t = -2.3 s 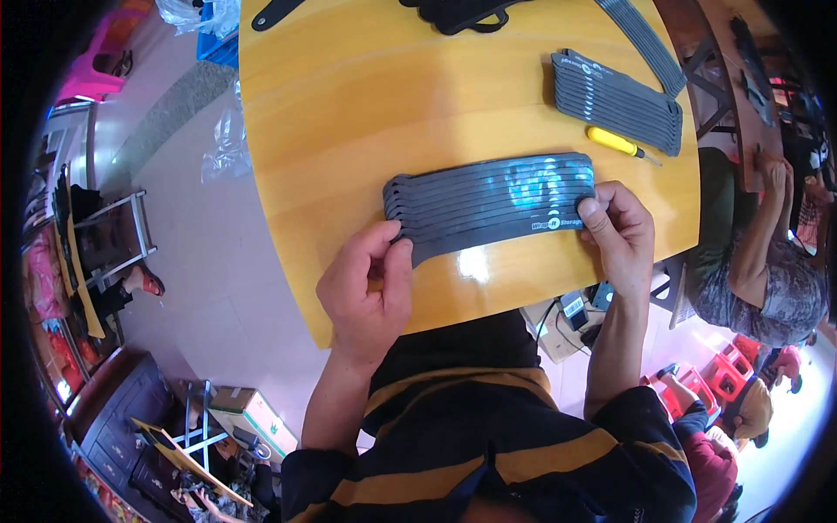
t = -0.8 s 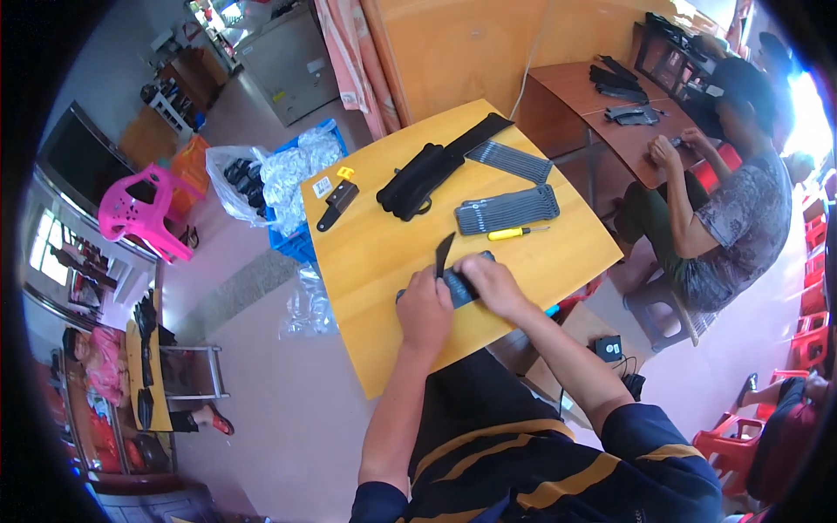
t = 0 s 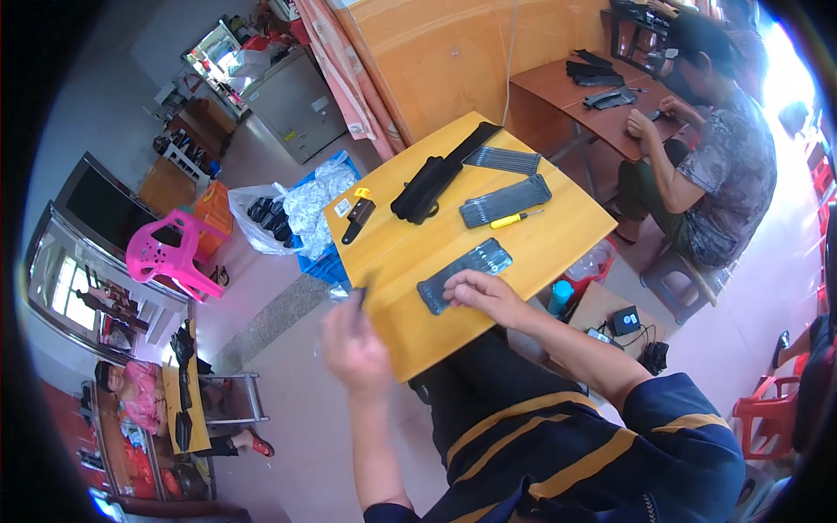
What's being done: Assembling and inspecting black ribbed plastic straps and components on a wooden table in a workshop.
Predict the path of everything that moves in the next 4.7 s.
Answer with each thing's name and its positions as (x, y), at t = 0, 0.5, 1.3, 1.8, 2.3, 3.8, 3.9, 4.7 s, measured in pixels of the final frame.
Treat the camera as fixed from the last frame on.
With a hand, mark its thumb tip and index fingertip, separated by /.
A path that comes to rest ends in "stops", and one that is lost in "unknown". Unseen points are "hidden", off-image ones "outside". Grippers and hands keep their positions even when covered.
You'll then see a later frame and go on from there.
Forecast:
gray ribbed strap bundle: (463, 273) (462, 260) (503, 179) (492, 182) stops
gray ribbed strap bundle: hidden (454, 278) (454, 278) (449, 281) (457, 281) (464, 266) (465, 267) (452, 252)
left hand: (361, 319)/(347, 305) (483, 302)/(485, 273) (436, 370)/(418, 348) (439, 294)/(419, 277) (430, 286)/(429, 282) (438, 221)/(427, 218) (447, 222)/(432, 214) (480, 247)/(484, 247)
right hand: (459, 288)/(450, 284) (512, 258)/(501, 262) (534, 152)/(535, 154) (505, 252)/(499, 241) (499, 260)/(497, 249) (497, 252)/(498, 245) stops

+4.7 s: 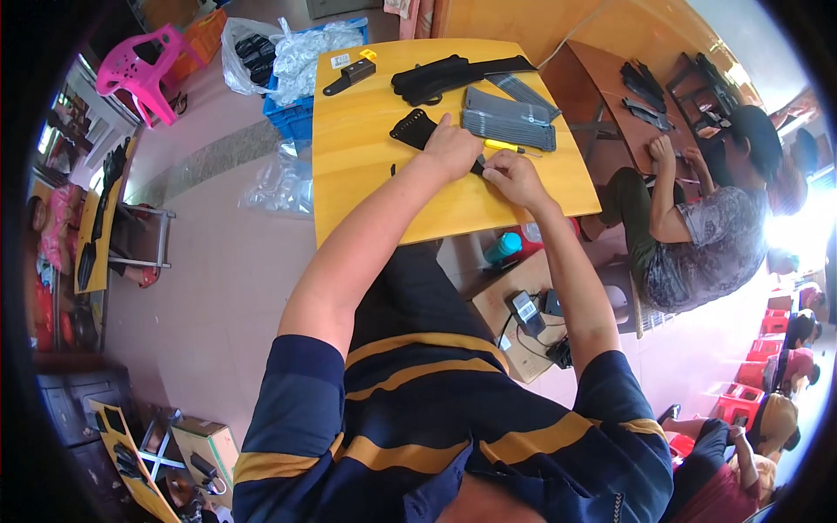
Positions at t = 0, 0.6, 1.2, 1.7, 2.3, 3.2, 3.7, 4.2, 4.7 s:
gray ribbed strap bundle: (442, 143) (440, 148) (439, 150) (442, 148) (441, 149) (477, 57) (540, 111) (555, 154) (568, 161)
left hand: (464, 157)/(467, 159) (477, 182)/(478, 177) (479, 179)/(475, 176) (469, 184)/(471, 183) (462, 191)/(475, 184) (466, 201)/(475, 185) (471, 168)/(464, 138) (474, 203)/(464, 162) (480, 213)/(474, 166)
right hand: (484, 170)/(485, 167) (481, 168)/(478, 170) (478, 170)/(477, 172) (477, 171)/(474, 171) (476, 170)/(474, 172) (500, 66)/(500, 72) (582, 156)/(567, 153) (579, 195)/(568, 187) (593, 208)/(583, 204)

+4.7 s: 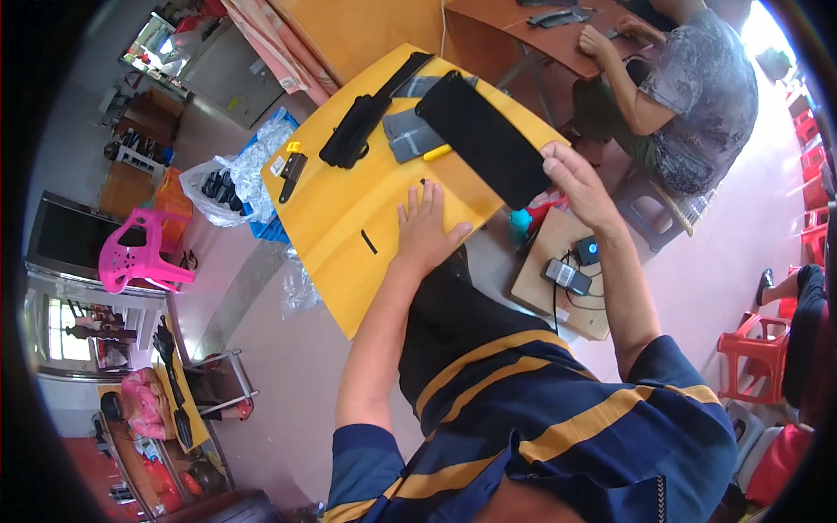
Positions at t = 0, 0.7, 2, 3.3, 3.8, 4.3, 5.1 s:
gray ribbed strap bundle: (484, 139) (485, 174) (440, 205) (467, 213) (474, 223) (472, 215) (472, 186)
left hand: (464, 221)/(434, 183) (443, 202)/(456, 190) (411, 227)/(414, 236) (429, 242)/(430, 236) (428, 242)/(423, 237) (423, 239)/(421, 234) (406, 257)/(393, 236)
right hand: (545, 159)/(536, 161) (543, 189)/(540, 194) (503, 210)/(499, 203) (515, 204)/(516, 203) (514, 210)/(513, 209) (523, 193)/(516, 197) (515, 157)/(509, 135)

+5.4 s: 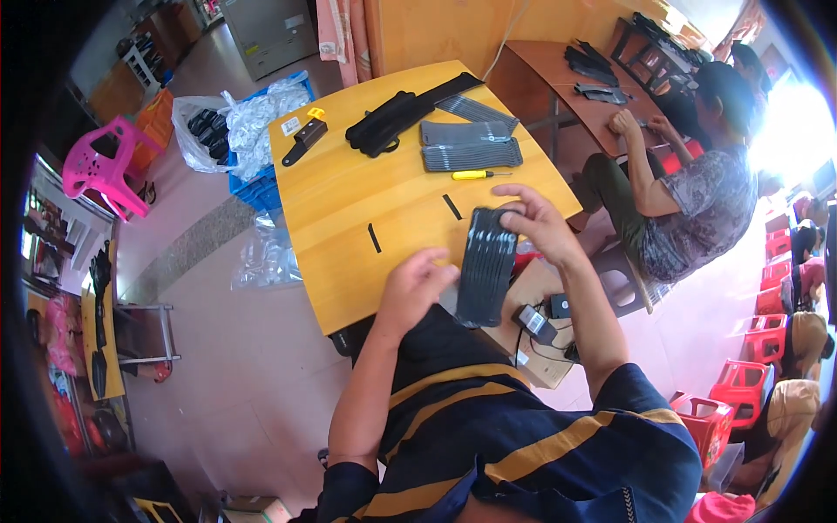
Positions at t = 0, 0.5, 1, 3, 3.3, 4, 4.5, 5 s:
gray ribbed strap bundle: (487, 267) (462, 257) (465, 232) (476, 199) (477, 184) (478, 153) (471, 152) (471, 152)
left hand: (448, 268)/(449, 256) (437, 259)/(441, 272) (448, 257)/(457, 262) (405, 273)/(407, 269) (406, 274)/(407, 270) (407, 278)/(408, 274) (407, 278)/(408, 273) (401, 282)/(402, 277)
right hand: (502, 220)/(493, 190) (509, 228)/(493, 218) (522, 233)/(514, 231) (528, 189)/(521, 192) (529, 176)/(522, 178) (530, 149)/(524, 152) (537, 149)/(545, 142) (480, 207)/(473, 203)

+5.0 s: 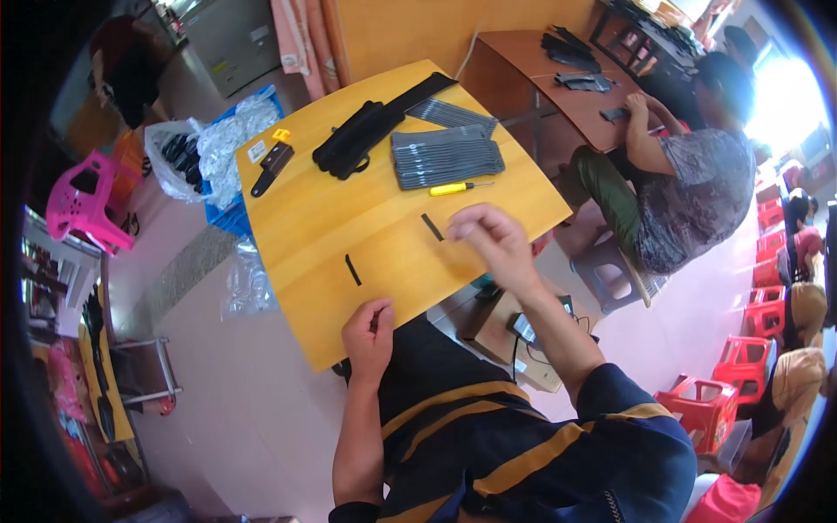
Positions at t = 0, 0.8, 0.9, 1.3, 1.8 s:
left hand: (387, 309)/(387, 303) (377, 309)/(376, 304) (384, 311)/(384, 305) (395, 314)/(395, 307) (405, 319)/(404, 312)
right hand: (461, 227)/(454, 223) (340, 387)/(332, 379) (336, 256)/(332, 253) (387, 122)/(386, 117) (336, 154)/(322, 141)

